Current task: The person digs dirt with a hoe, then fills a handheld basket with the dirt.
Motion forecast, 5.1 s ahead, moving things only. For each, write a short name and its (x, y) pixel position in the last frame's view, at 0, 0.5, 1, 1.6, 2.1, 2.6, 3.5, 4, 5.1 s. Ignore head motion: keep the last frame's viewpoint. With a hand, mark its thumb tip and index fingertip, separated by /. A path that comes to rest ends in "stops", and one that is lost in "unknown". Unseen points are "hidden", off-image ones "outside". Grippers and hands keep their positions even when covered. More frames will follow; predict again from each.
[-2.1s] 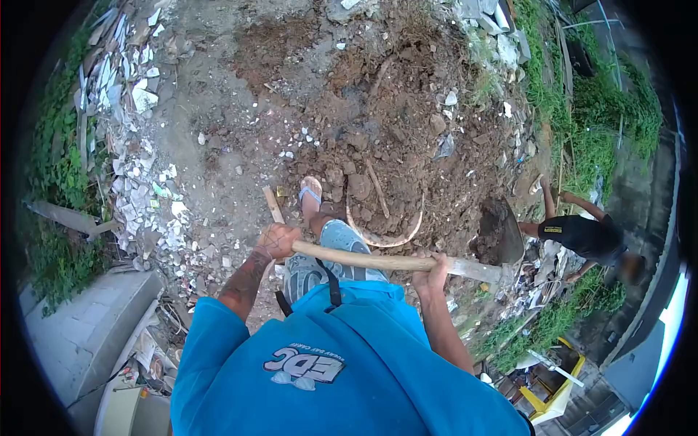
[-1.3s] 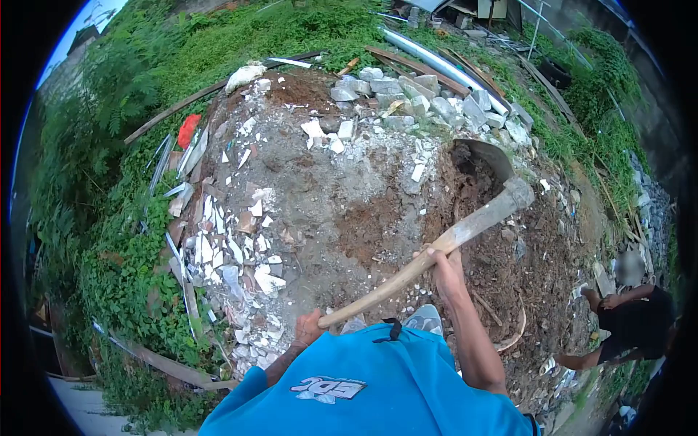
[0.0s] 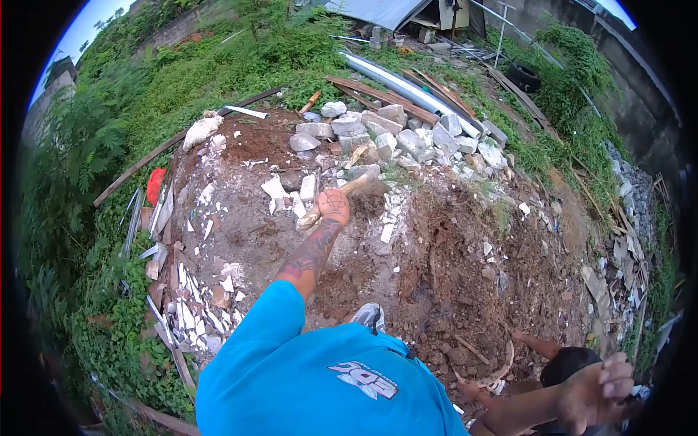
wooden-handled hoe: (356, 184) hidden hidden (358, 187) (364, 178) (353, 179) (346, 181) (343, 186) (344, 203)

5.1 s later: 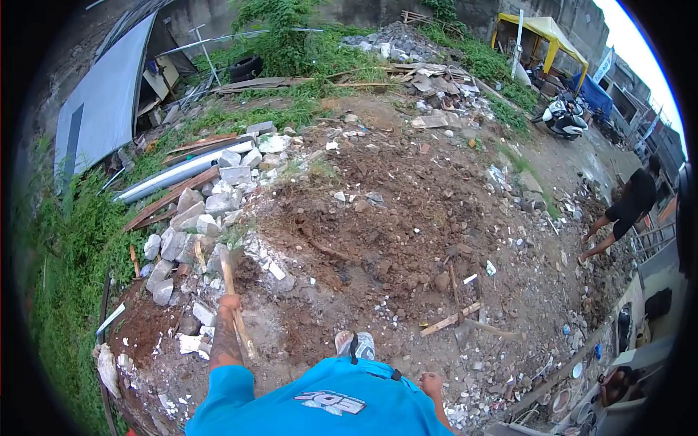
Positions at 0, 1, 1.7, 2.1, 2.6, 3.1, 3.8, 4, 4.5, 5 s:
wooden-handled hoe: (230, 290) (227, 280) (226, 286) (228, 290) (231, 287) (225, 277) (229, 283) (226, 280) (215, 292) (203, 293)
left hand: (239, 300)/(238, 303) (234, 279)/(234, 283) (229, 281)/(230, 283) (234, 290)/(231, 294) (235, 291)/(234, 296) (233, 295)/(231, 300) (236, 292)/(234, 299) (232, 293)/(227, 300) (221, 314)/(217, 322) (212, 323)/(210, 325)
right hand: (424, 373)/(423, 375) (436, 390)/(436, 393) (428, 390)/(427, 393) (428, 390)/(427, 394) (431, 373)/(429, 376) (429, 331)/(429, 333) (414, 300)/(415, 303) (424, 282)/(426, 285) (422, 240)/(423, 243) (407, 256)/(407, 264)

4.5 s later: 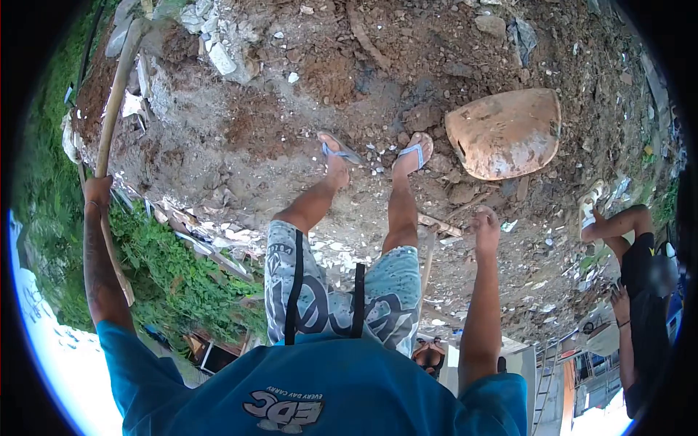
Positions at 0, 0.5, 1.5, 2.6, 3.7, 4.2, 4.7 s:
wooden-handled hoe: (108, 125) (96, 127) (138, 138) (145, 164) (147, 165) (157, 155) (178, 153)
orange scoop basket: (505, 134) (505, 134) (445, 131) (450, 116) (461, 124) stops
left hand: (108, 177)/(105, 189) (100, 194)/(98, 202) (166, 196)/(168, 207) (176, 220)/(170, 224) (197, 228)/(183, 216) (196, 227)/(183, 213) (231, 216)/(221, 203)
right hand: (478, 210)/(476, 210) (465, 143)/(455, 148) (468, 191)/(476, 198) (462, 182)/(469, 182) (161, 164)/(176, 124) (160, 153)/(165, 138) (174, 148)/(176, 140)

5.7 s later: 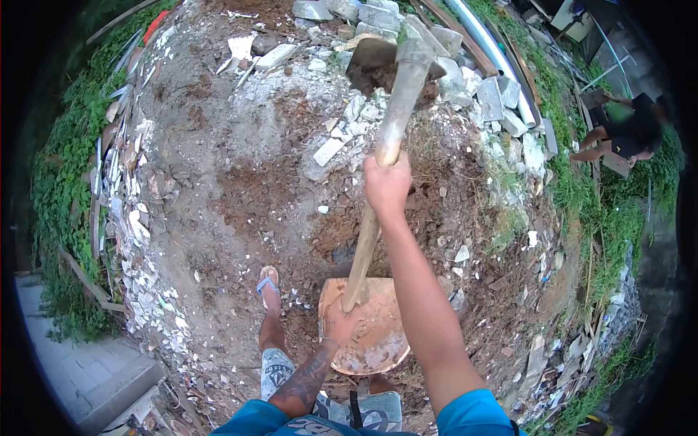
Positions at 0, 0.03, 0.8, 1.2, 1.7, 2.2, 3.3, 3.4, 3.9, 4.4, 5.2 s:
wooden-handled hoe: (381, 180) (374, 183) (394, 148) (401, 154) (412, 159) (407, 191) (391, 214) (392, 213) (391, 213) (392, 211) (420, 180)
orange scoop basket: (365, 325) (365, 325) (365, 325) (365, 325) (365, 325) (365, 325) (365, 327) (363, 332) (370, 326) (375, 312) (366, 313)
left hand: (360, 304)/(356, 294) (360, 306)/(355, 297) (388, 239)/(381, 235) (384, 238)/(378, 229) (399, 236)/(391, 232) (395, 235)/(389, 232) (388, 236)/(379, 235) (387, 236)/(379, 234) (385, 236)/(376, 233) (384, 235)/(377, 233) (401, 240)/(392, 237)
right hand: (372, 162)/(386, 161) (368, 165)/(384, 163) (388, 114)/(399, 115) (391, 117)/(402, 127) (405, 122)/(412, 129) (432, 246)/(437, 250) (406, 288)/(411, 295) (403, 295)/(408, 301) (408, 292)/(411, 298) (405, 279)/(409, 284) (437, 196)/(416, 199)

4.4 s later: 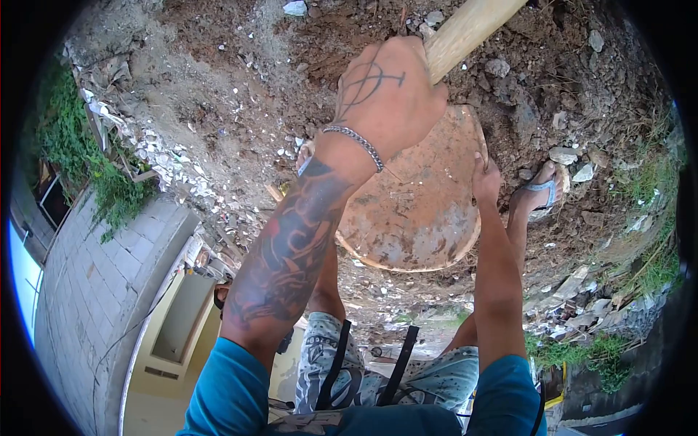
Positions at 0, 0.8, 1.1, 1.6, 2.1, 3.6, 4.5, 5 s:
wooden-handled hoe: (474, 22) hidden hidden hidden hidden hidden (540, 260) (652, 115)
left hand: (437, 86)/(416, 73) (472, 179)/(441, 137) (408, 320)/(378, 274) unknown
right hand: (477, 155)/(481, 163) (630, 60)/(554, 20) unknown

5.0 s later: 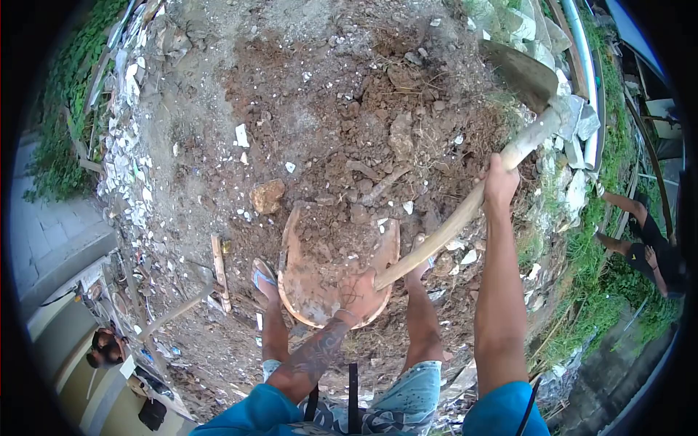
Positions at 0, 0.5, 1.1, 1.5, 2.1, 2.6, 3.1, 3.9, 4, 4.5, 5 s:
wooden-handled hoe: (485, 187) (444, 240) (463, 172) (463, 179) (578, 204) (416, 255) (434, 297) (405, 210) (397, 249) (463, 139) (384, 198)
left hand: (390, 286)/(380, 281) (359, 352)/(349, 350) (387, 280)/(380, 273) (386, 304)/(377, 296) (421, 277)/(412, 271) (313, 355)/(305, 348) (306, 346)/(297, 339) (363, 347)/(360, 337) (348, 369)/(347, 360) (379, 274)/(374, 264) (348, 321)/(344, 313)
right hand: (490, 154)/(495, 159) (430, 253)/(439, 239) (465, 137)/(473, 141) (457, 158)/(464, 159) (580, 184)/(581, 185) (412, 242)/(418, 239) (426, 288)/(435, 281) (386, 217)/(399, 207) (378, 261)/(390, 247) (442, 112)/(450, 114) (376, 171)/(389, 174)

